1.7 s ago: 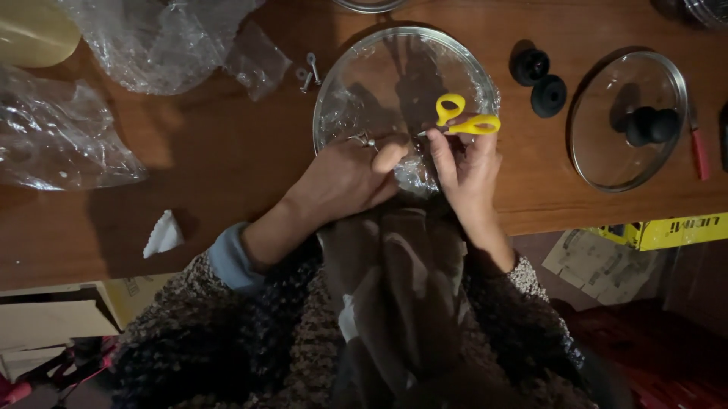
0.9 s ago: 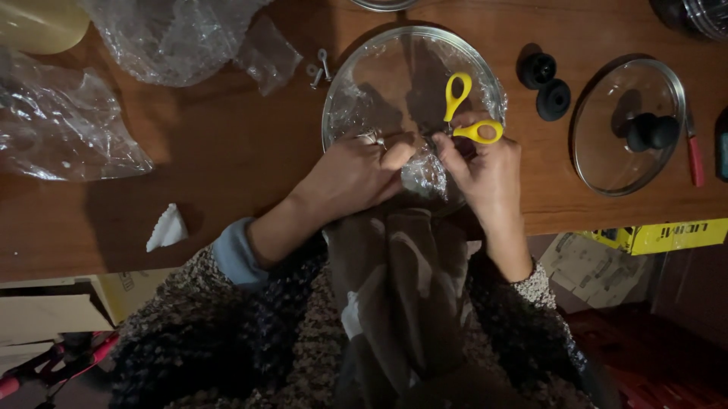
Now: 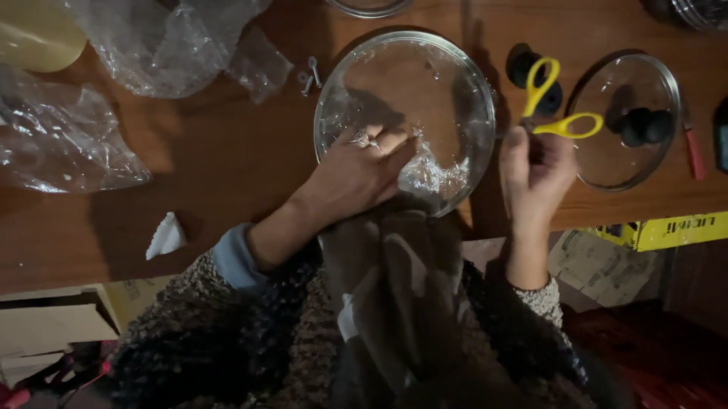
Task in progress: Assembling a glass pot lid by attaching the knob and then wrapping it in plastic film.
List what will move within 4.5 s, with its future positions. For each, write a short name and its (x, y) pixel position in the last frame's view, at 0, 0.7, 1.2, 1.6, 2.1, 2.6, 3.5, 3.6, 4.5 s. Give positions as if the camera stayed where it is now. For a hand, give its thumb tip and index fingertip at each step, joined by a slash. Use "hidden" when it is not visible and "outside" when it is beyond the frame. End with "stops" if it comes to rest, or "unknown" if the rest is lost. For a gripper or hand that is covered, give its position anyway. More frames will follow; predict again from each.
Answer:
yellow-handled scissors: (540, 118) (554, 157) (546, 155) stops
large glass lid in plastic film: (405, 123) (418, 128) stops
black knob base disc: (547, 99) (547, 99) (545, 93) (540, 92) (523, 105) (419, 146) (418, 145) (418, 145) (412, 144)
black round knob: (524, 68) (524, 68) (524, 68) (524, 68) (524, 68) (524, 68) (510, 125) (471, 145) (429, 145)
left hand: (396, 184)/(416, 146) (362, 144)/(357, 108) (345, 150)/(338, 118) (344, 149)/(337, 121) (352, 149)/(351, 124) (410, 167)/(419, 128) (411, 166)/(415, 130) stops
right hand: (517, 132)/(525, 130) (542, 165)/(555, 156) (552, 119)/(567, 98) (533, 113)/(561, 68) (521, 129)/(577, 87) (423, 178)/(464, 100) (489, 139)/(523, 104) (451, 166)/(485, 133) (435, 176)/(448, 160)

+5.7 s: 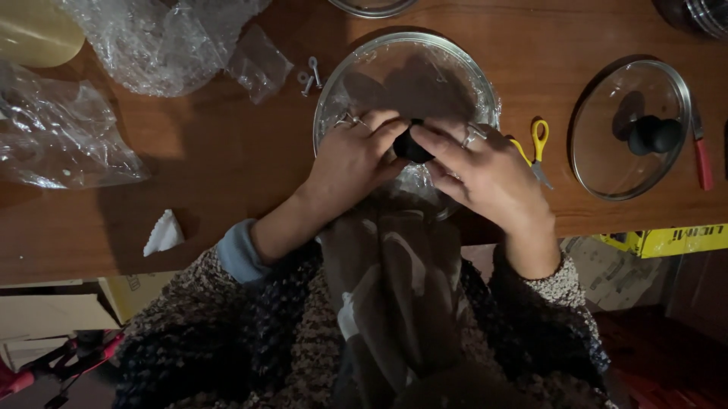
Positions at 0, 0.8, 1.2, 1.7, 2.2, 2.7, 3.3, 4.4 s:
large glass lid in plastic film: (406, 125) (406, 125) (406, 125) (406, 125) (406, 125) (407, 128) (415, 137) (446, 176)
black knob base disc: (406, 142) (406, 139) (408, 141) (408, 143) (411, 143) (418, 137) (426, 144) (461, 176)
black round knob: (419, 143) (419, 140) (420, 143) (421, 145) (425, 144) (429, 139) (438, 148) (473, 181)
left hand: (406, 164)/(405, 125) (405, 165)/(406, 125) (405, 164)/(410, 123) (401, 166)/(408, 126) (406, 167)/(410, 126) (402, 169)/(432, 153) (407, 181)/(440, 156) (434, 205)/(474, 186)
right hand: (428, 170)/(421, 137) (430, 171)/(418, 126) (425, 169)/(430, 115) (418, 171)/(428, 109) (434, 179)/(473, 99) (468, 224)/(456, 198) (446, 249)/(441, 203) (476, 241)/(472, 234)

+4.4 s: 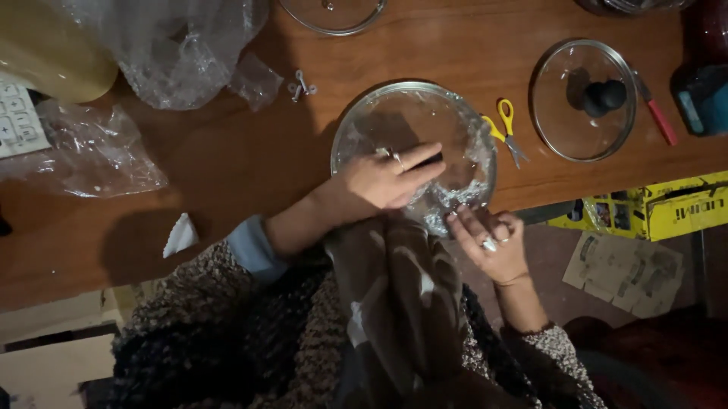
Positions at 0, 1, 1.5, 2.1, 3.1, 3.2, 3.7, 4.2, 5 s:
large glass lid in plastic film: (413, 160) (383, 99) (376, 100) (376, 103) (299, 68) (280, 62) (272, 62) (314, 72) (364, 102)
black knob base disc: (427, 159) (385, 117) (378, 107) (377, 109) (304, 67) (290, 59) (278, 61) (317, 74) (365, 108)
left hand: (408, 191)/(439, 166) (345, 98)/(363, 117) (336, 125)/(361, 103) (361, 157)/(372, 106) (279, 87)/(295, 66) (284, 106)/(284, 56) (273, 98)/(272, 59) (314, 116)/(314, 70) (355, 140)/(364, 115)
right hand: (457, 224)/(450, 216) outside outside (392, 129)/(390, 108) (453, 66)/(456, 45) (419, 87)/(415, 63) (337, 110)/(332, 79) (395, 83)/(384, 72) (373, 120)/(377, 107)

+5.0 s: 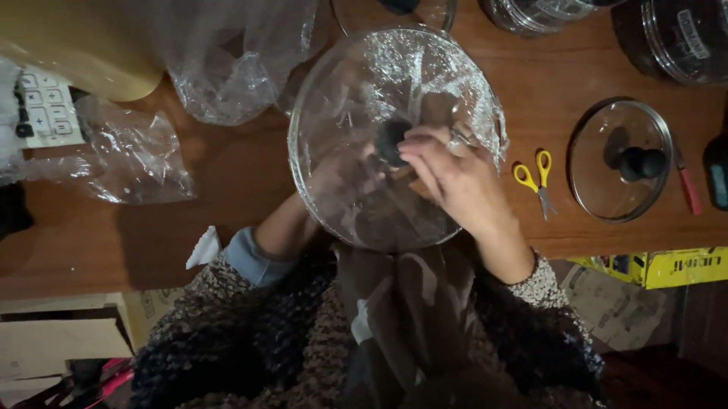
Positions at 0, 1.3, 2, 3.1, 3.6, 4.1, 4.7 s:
yellow-handled scissors: (538, 182) (538, 182) (538, 182) (538, 182) (542, 187) (562, 187) (510, 199)
black knob base disc: (394, 143) (387, 151) (396, 154) stops
left hand: (380, 172)/(392, 149) (374, 176)/(386, 143) (382, 181)/(392, 138) (367, 169)/(390, 154) (365, 174)/(385, 153) (367, 173)/(385, 162) (382, 188)/(391, 157)
right hand: (404, 160)/(410, 149) (527, 159)/(541, 143) (461, 212)/(513, 160) (479, 212)/(527, 162) (552, 198)/(553, 181) (542, 204)/(557, 185) (488, 201)/(504, 185)

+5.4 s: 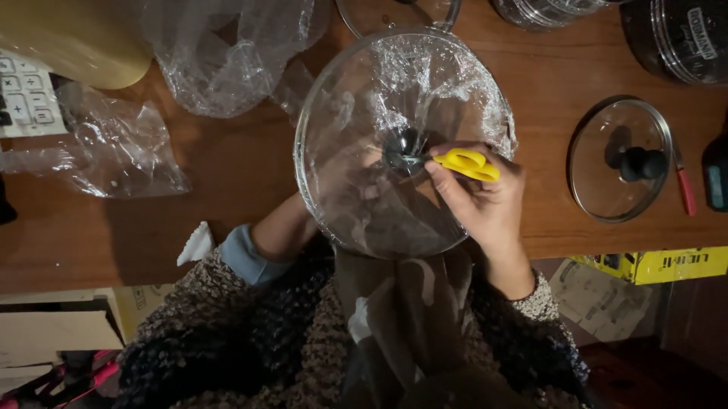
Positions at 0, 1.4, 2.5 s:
yellow-handled scissors: (453, 162) (440, 182) (448, 170)
left hand: (372, 164)/(390, 155) (379, 156)/(393, 148) (389, 198)/(403, 173)
right hand: (433, 168)/(438, 156) (431, 192)/(423, 169) (446, 177)/(465, 148)

